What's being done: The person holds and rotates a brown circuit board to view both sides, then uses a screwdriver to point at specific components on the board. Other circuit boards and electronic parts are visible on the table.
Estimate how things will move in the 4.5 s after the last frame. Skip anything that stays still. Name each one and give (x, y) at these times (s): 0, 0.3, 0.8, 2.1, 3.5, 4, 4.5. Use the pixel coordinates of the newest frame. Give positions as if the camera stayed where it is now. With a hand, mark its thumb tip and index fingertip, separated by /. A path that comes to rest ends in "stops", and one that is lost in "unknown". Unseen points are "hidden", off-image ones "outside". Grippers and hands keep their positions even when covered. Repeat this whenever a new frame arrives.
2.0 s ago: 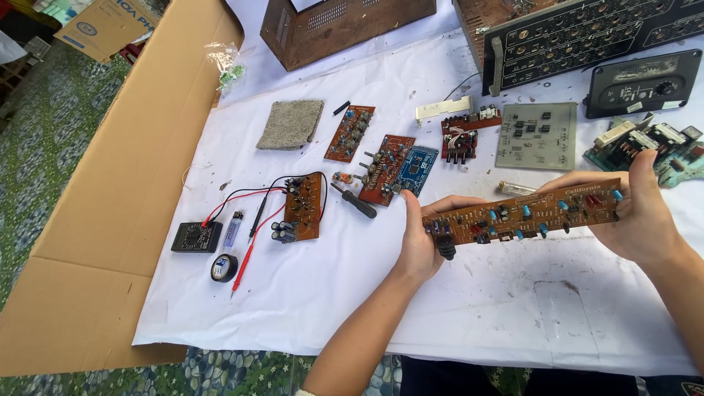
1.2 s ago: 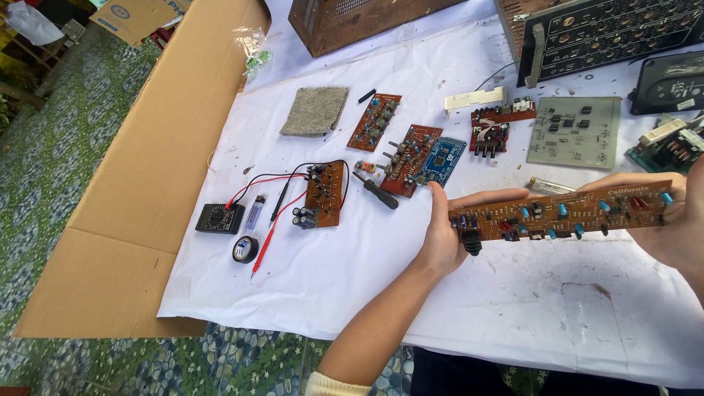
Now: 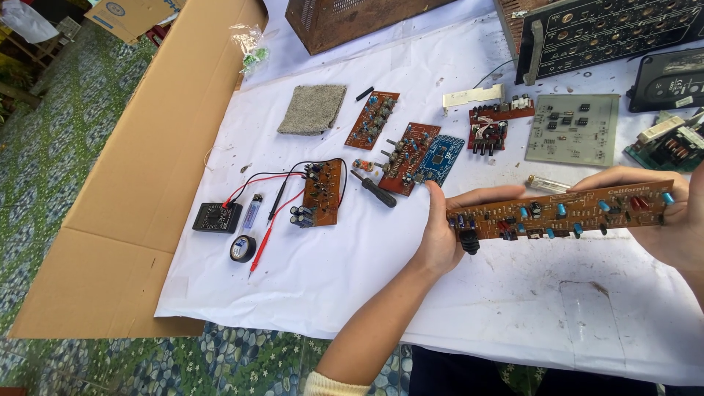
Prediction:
long brown circuit board with green underside: (561, 213) (561, 215) (562, 214) (533, 202) (559, 150) (543, 165) (516, 190)
left hand: (431, 182)/(518, 193) (432, 182)/(514, 201) (428, 183)/(509, 203) (416, 172)/(496, 182) (414, 191)/(504, 152) (407, 193)/(491, 157) (398, 181)/(493, 127)
right hand: (685, 164)/(575, 190) (685, 164)/(575, 191) outside/(576, 191) (552, 228)/(550, 173) (562, 200)/(588, 154) (547, 215)/(577, 160) (525, 227)/(543, 175)

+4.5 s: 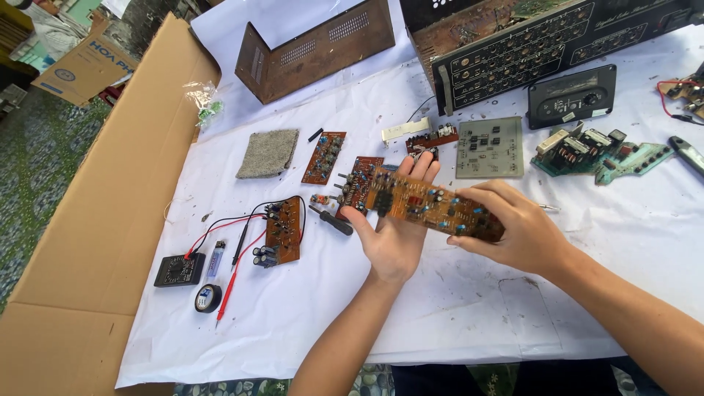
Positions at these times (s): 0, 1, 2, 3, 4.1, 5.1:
long brown circuit board with green underside: (437, 207) (452, 194) (442, 197) (447, 197) (452, 187) (453, 186)
left hand: (336, 212)/(411, 157) (352, 199)/(409, 125) (356, 198)/(420, 127) (357, 195)/(426, 122) (360, 192)/(432, 120) (360, 192)/(435, 119)
right hand: (453, 237)/(457, 191) (465, 235)/(477, 182) (462, 239)/(464, 187) (463, 239)/(470, 189) (466, 232)/(479, 182) (470, 229)/(483, 179)

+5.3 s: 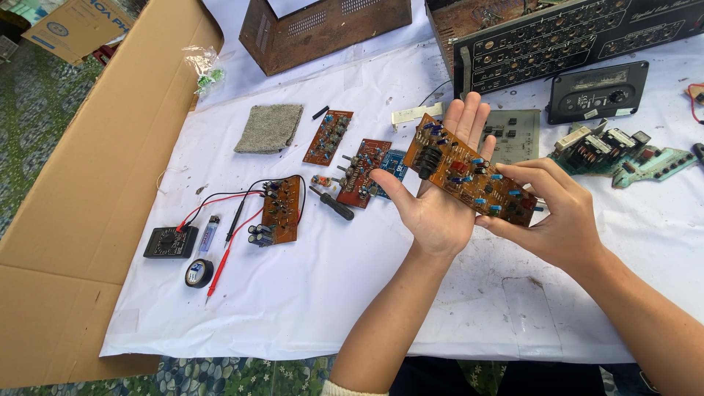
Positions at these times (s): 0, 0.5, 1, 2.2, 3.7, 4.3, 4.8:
long brown circuit board with green underside: (470, 174) (480, 161) (483, 156) (511, 134) (497, 143) (506, 134) (507, 133)
left hand: (371, 174)/(457, 102) (375, 174)/(467, 99) (381, 174)/(472, 100) (409, 168)/(492, 109) (410, 167)/(491, 116) (402, 177)/(476, 128) (405, 176)/(479, 129)
right hand: (478, 222)/(500, 170) (485, 214)/(511, 161) (487, 210)/(515, 156) (506, 186)/(541, 143) (496, 194)/(529, 147) (502, 185)/(537, 142) (505, 185)/(538, 141)

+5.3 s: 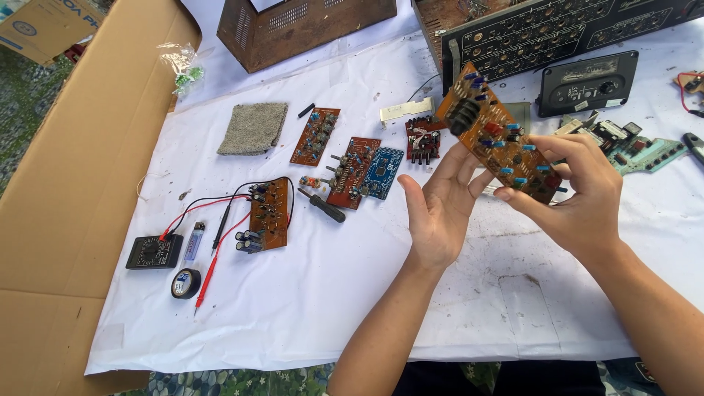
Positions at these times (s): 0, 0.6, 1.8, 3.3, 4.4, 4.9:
long brown circuit board with green underside: (498, 140) (507, 136) (568, 114) (492, 149) (474, 173) (473, 179)
left hand: (400, 178)/(480, 131) (402, 179)/(480, 127) (380, 184)/(471, 122) (378, 183)/(459, 125) (361, 185)/(442, 115) (353, 186)/(429, 114)
right hand: (496, 191)/(530, 141) (503, 188)/(540, 137) (536, 186)/(596, 133) (493, 198)/(527, 147) (483, 221)/(508, 163) (483, 225)/(506, 167)

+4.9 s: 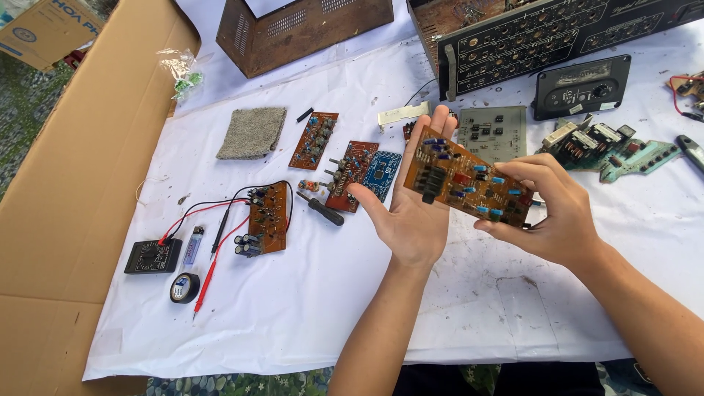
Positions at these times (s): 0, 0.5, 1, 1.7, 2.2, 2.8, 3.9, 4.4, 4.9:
long brown circuit board with green underside: (468, 181) (462, 187) (458, 189) (461, 188) (469, 172) (488, 149) (485, 150) (488, 147) (493, 141)
left hand: (350, 189)/(424, 117) (348, 190)/(423, 118) (345, 192)/(420, 118) (349, 194)/(423, 121) (348, 194)/(430, 120) (365, 194)/(443, 130) (362, 190)/(441, 131) (367, 191)/(442, 138) (374, 192)/(453, 144)
right hand: (479, 226)/(501, 169) (477, 230)/(493, 173) (473, 229)/(488, 173) (476, 228)/(491, 171) (480, 214)/(503, 158) (490, 195)/(518, 147) stops

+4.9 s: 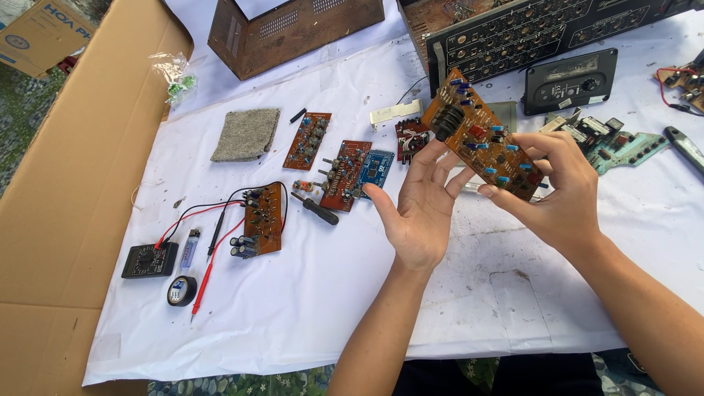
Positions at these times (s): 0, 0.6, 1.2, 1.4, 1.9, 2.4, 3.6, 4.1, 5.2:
long brown circuit board with green underside: (482, 137) (529, 120) (534, 124) (534, 125) (523, 131) (519, 135) (512, 143) stops
left hand: (365, 191)/(441, 142) (413, 194)/(508, 155) (396, 194)/(490, 147) (393, 193)/(485, 143) (391, 192)/(484, 145) (391, 191)/(480, 144) stops
right hand: (482, 186)/(511, 142) (547, 179)/(516, 140) (570, 168)/(517, 149) (570, 172)/(515, 150) (562, 177)/(514, 157) (554, 181)/(508, 155) (546, 188)/(501, 160) stops

